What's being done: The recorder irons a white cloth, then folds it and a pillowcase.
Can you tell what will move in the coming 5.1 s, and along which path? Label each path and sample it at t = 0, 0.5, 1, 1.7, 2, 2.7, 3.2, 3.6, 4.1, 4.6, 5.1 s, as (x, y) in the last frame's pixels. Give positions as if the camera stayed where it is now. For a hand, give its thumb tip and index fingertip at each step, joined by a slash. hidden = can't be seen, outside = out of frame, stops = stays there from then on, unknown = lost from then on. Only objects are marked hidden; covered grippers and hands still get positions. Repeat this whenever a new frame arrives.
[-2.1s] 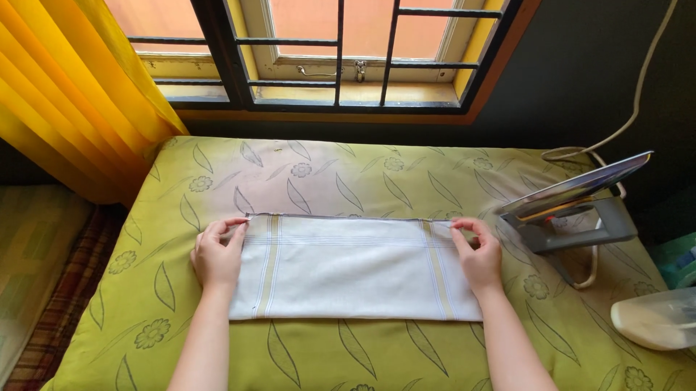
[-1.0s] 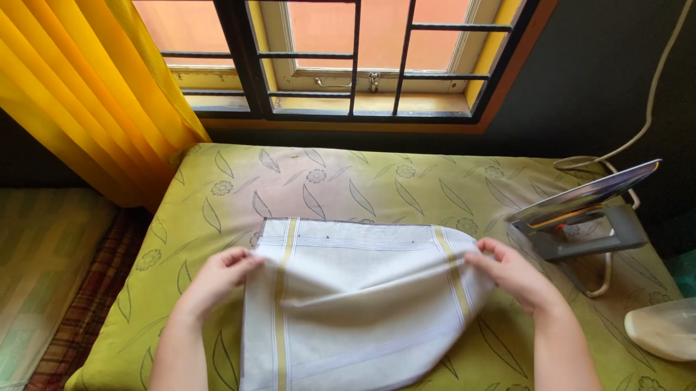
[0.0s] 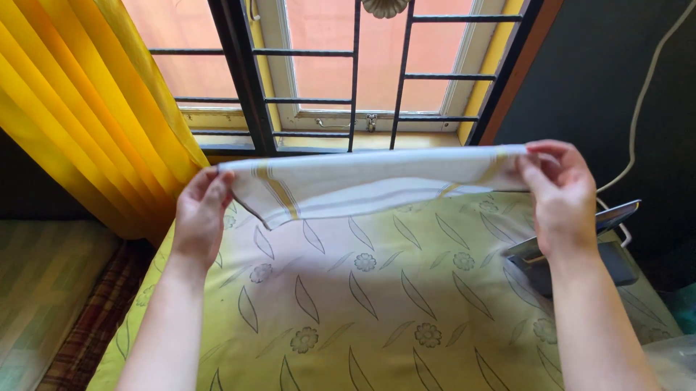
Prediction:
white striped cloth: (370, 182) (369, 292) (365, 319) (368, 287) (362, 288) (303, 328) stops
gray electric iron: (604, 250) (604, 250) (604, 250) (604, 250) (604, 250) (583, 256) (437, 326) (343, 329) (321, 289) (361, 289) (430, 304)
left hand: (224, 177)/(231, 173) (253, 325)/(248, 329) (279, 281)/(281, 269) (275, 257)/(274, 256) (274, 259)/(268, 251) (264, 292)/(254, 301) (237, 291)/(235, 294) (209, 298)/(211, 293) (257, 309)/(246, 296) (261, 317)/(267, 312) (259, 312)/(265, 312)
right hand: (526, 153)/(529, 145) (492, 325)/(493, 304) (461, 296)/(463, 285) (470, 262)/(471, 261) (469, 265)/(474, 258) (626, 257)/(633, 258) (406, 303)/(425, 292) (300, 316)/(316, 305) (275, 271)/(291, 262) (317, 260)/(336, 254) (388, 272)/(402, 262)

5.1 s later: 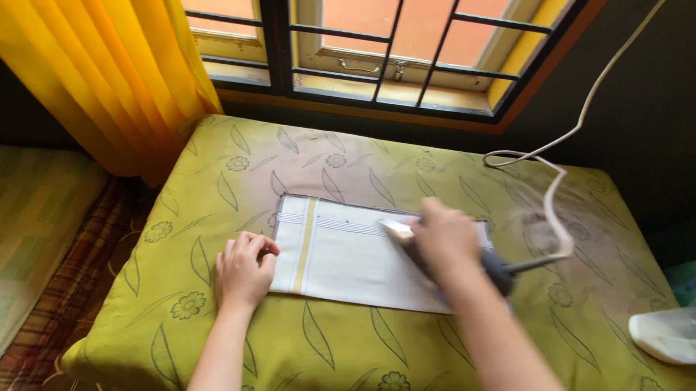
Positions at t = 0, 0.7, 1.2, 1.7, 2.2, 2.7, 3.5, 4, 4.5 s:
white striped cloth: (364, 255) (364, 255) (378, 252) (415, 240) (434, 256) (442, 254) (431, 294) stops
gray electric iron: (448, 258) (576, 225) (616, 234) (615, 231) (615, 231) (615, 231) (572, 213) (461, 265) (455, 272)
left hand: (268, 255)/(274, 256) (267, 246)/(261, 246) (269, 259)/(254, 271) (462, 236)/(448, 237) (458, 257)/(457, 250) (448, 270)/(447, 249) (331, 230)/(329, 221) (325, 236)/(321, 226) (335, 244)/(330, 226)
right hand: (408, 225)/(422, 216) (586, 190)/(605, 200) (670, 243)/(683, 247) (506, 243)/(478, 248) (495, 276)/(498, 266) (499, 296)/(506, 283) (564, 208)/(586, 209) (411, 246)/(441, 240) (407, 244)/(435, 243)

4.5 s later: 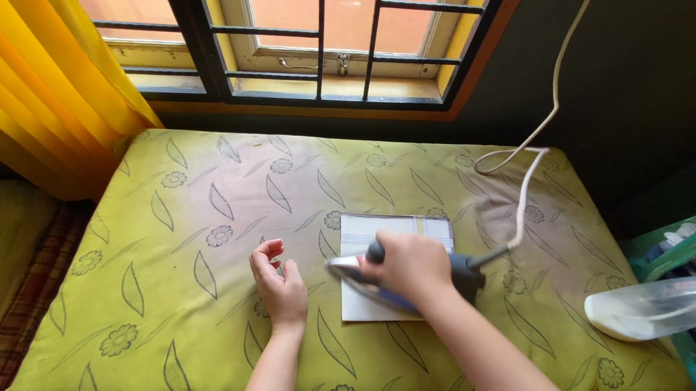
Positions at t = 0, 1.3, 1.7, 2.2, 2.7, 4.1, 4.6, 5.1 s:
white striped cloth: (375, 306) (375, 306) (375, 306) (400, 266) (398, 296) (394, 285) stops
gray electric iron: (408, 280) (560, 196) (564, 219) (564, 219) (564, 219) (557, 215) (393, 295) (449, 300)
left hand: (287, 263)/(280, 245) (304, 266)/(315, 254) (331, 284)/(349, 277) (347, 302)/(351, 295) (345, 297)/(340, 292) (329, 255)/(312, 227) (274, 256)/(264, 238) (275, 255)/(268, 241)
right hand: (358, 256)/(388, 251) (590, 182)/(589, 201) (549, 220)/(583, 227) (400, 327)/(399, 291) (433, 299)/(437, 288) (568, 215)/(578, 212) (353, 262)/(386, 258) (417, 250)/(446, 260)

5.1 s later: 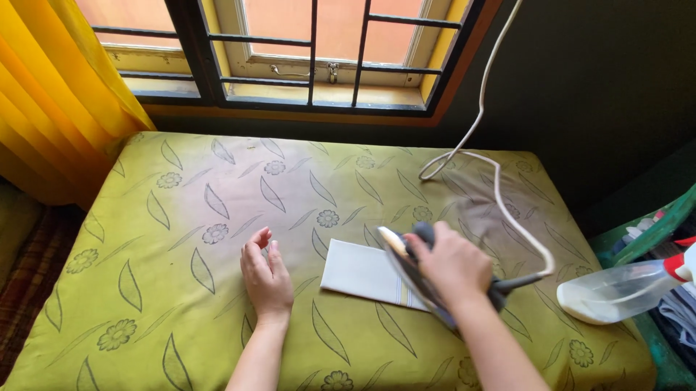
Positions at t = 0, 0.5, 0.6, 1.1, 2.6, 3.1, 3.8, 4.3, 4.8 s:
white striped cloth: (370, 275) (370, 275) (370, 275) (370, 275) outside outside outside outside outside
gray electric iron: (435, 277) (509, 189) (515, 205) stops
left hand: (272, 243)/(265, 231) (312, 251)/(316, 260) (320, 253)/(320, 263) (337, 259)/(325, 262) outside outside outside outside outside
right hand: (406, 239)/(433, 249) (536, 184)/(526, 197) (551, 203)/(535, 212) (485, 253)/(493, 259) outside outside outside outside outside

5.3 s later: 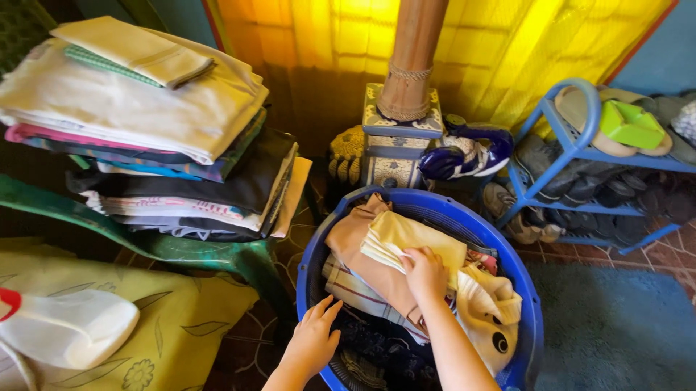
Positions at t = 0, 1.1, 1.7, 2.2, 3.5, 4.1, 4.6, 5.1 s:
pale yellow pillowcase: (413, 245) outside hidden outside hidden hidden hidden hidden
left hand: (338, 333)/(341, 301) outside unknown
right hand: (403, 256)/(409, 248) outside outside outside outside outside outside outside

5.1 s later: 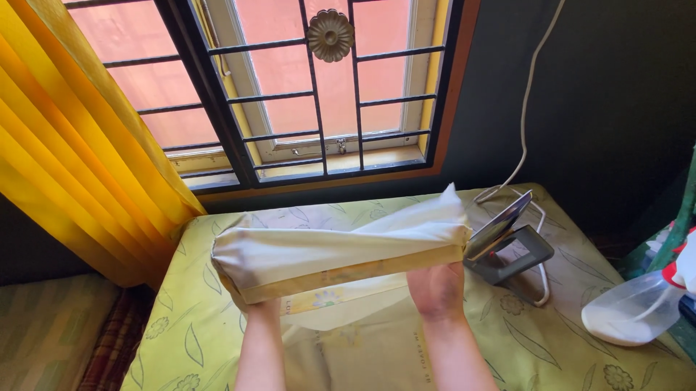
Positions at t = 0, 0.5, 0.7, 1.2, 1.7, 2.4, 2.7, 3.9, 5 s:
pale yellow pillowcase: (346, 282) (365, 318) (347, 319) (340, 323) (340, 316) (332, 317) (334, 313) (288, 166) (350, 330)
left hand: (233, 249)/(237, 229) (295, 327)/(297, 309) (288, 327)/(295, 297) (245, 283)/(243, 273) (230, 284)/(222, 277) (220, 279)/(208, 275) (221, 279)/(209, 273) (29, 116)/(15, 115) (315, 313)/(308, 306)
right hand: (454, 232)/(434, 208) (422, 236)/(414, 227) (405, 265)/(401, 259) (387, 300)/(373, 288) (396, 289)/(393, 286) (401, 260)/(403, 253) (416, 261)/(418, 254) (423, 76)/(437, 76) (327, 313)/(325, 284)

